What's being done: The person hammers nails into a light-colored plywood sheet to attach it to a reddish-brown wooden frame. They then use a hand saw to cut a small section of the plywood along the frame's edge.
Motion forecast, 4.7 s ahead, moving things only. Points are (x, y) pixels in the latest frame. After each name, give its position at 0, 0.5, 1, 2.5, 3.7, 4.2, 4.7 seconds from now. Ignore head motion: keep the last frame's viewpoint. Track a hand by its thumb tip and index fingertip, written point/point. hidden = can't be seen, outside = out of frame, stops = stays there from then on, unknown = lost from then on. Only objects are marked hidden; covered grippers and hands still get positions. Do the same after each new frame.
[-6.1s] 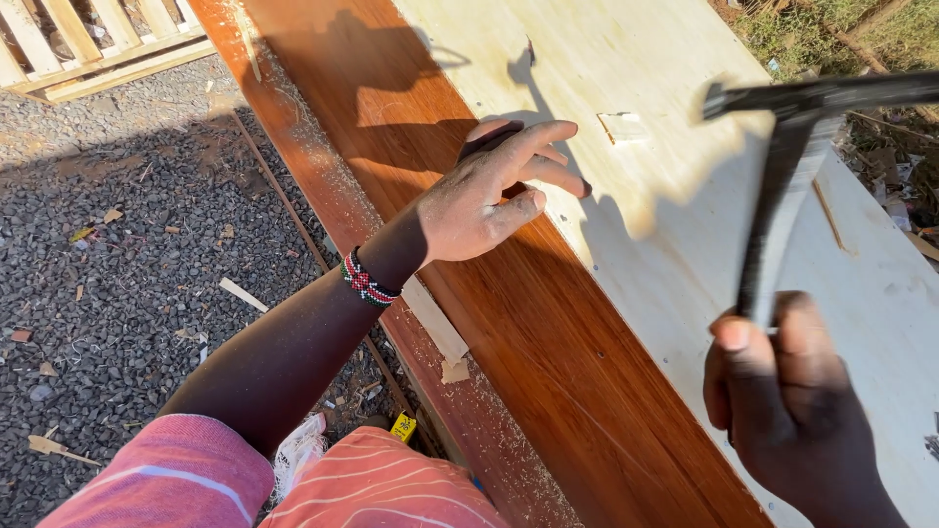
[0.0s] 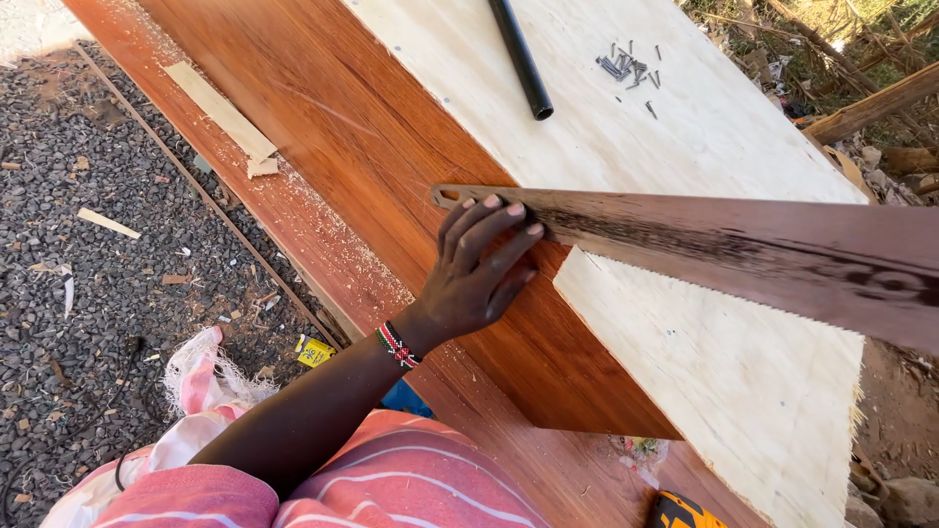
hand saw with orange and black handle: hidden hidden (703, 361) (716, 364) hidden hidden (763, 400)
left hand: (535, 273)/(541, 229) (496, 331)/(448, 262) (478, 307)/(429, 242) (527, 350)/(488, 281) (582, 284)/(584, 206) (629, 341)/(630, 267) (521, 351)/(484, 283)

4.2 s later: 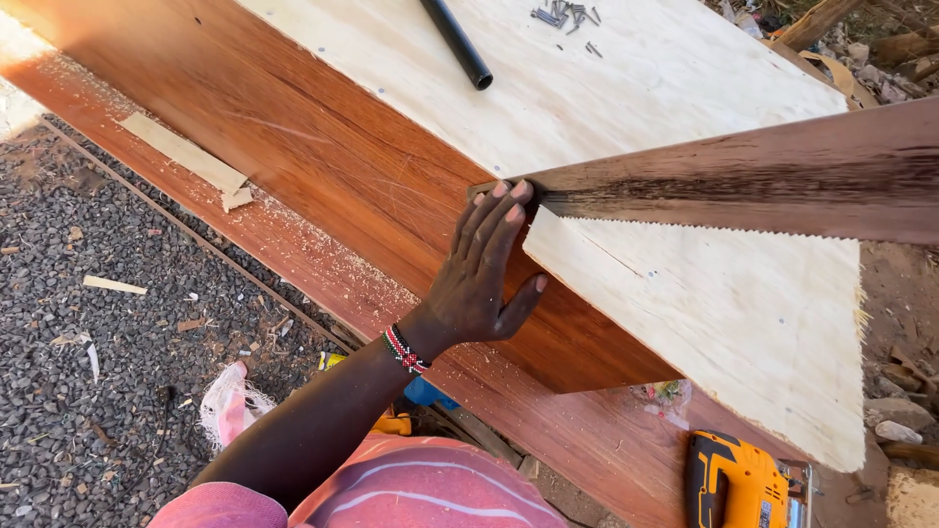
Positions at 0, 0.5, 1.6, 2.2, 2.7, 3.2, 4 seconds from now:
hand saw with orange and black handle: hidden (705, 309) (732, 258) (872, 191) (820, 166) (796, 158) (809, 143)
plywood offcut strip: (580, 264) (580, 264) (572, 251) (630, 218) (803, 187) (472, 332) hidden
left hand: (549, 278)/(522, 204) (469, 313)/(412, 255) (583, 306)/(637, 280) (654, 256)/(609, 311) (700, 236)/(660, 238) (527, 346)/(494, 383) (641, 192)/(581, 239)

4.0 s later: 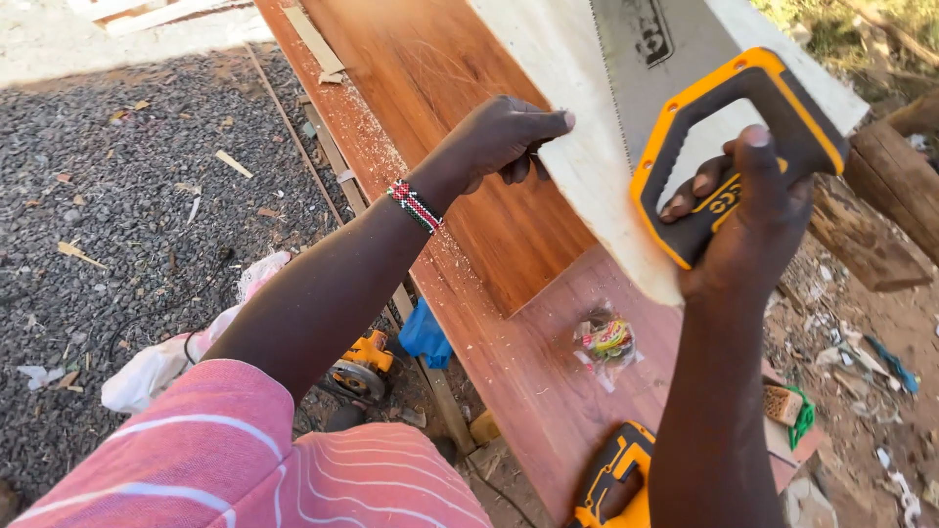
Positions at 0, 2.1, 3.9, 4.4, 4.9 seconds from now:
hand saw with orange and black handle: (675, 73) hidden hidden hidden (738, 313)
plywood offcut strip: (594, 198) (594, 198) (594, 198) (594, 198) (613, 271)
left hand: (575, 118)/(519, 140) (489, 280)/(466, 223) (584, 300)/(590, 234) (502, 285)/(478, 235) (605, 283)/(550, 309)

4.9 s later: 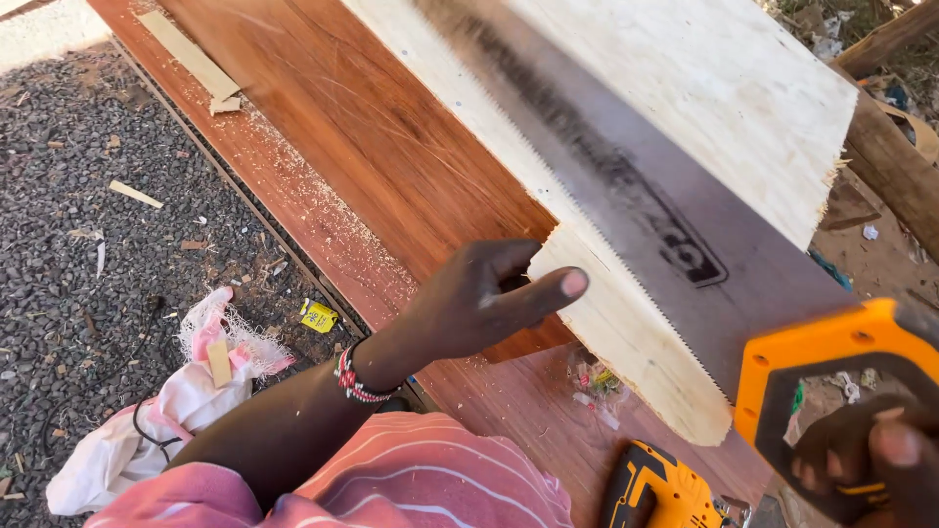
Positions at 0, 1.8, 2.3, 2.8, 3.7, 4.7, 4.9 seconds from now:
hand saw with orange and black handle: (712, 264) hidden hidden (641, 254) (738, 232) (660, 230) (652, 228)
plywood offcut strip: (609, 315) (587, 285) (560, 266) (561, 297) (523, 251) (503, 211) (507, 208)
left hand: (580, 278)/(522, 312) (554, 265)/(547, 291) (516, 251)/(517, 255) (534, 267)/(506, 291) (609, 309)/(542, 344) (566, 282)/(481, 310) (564, 282)/(477, 315)

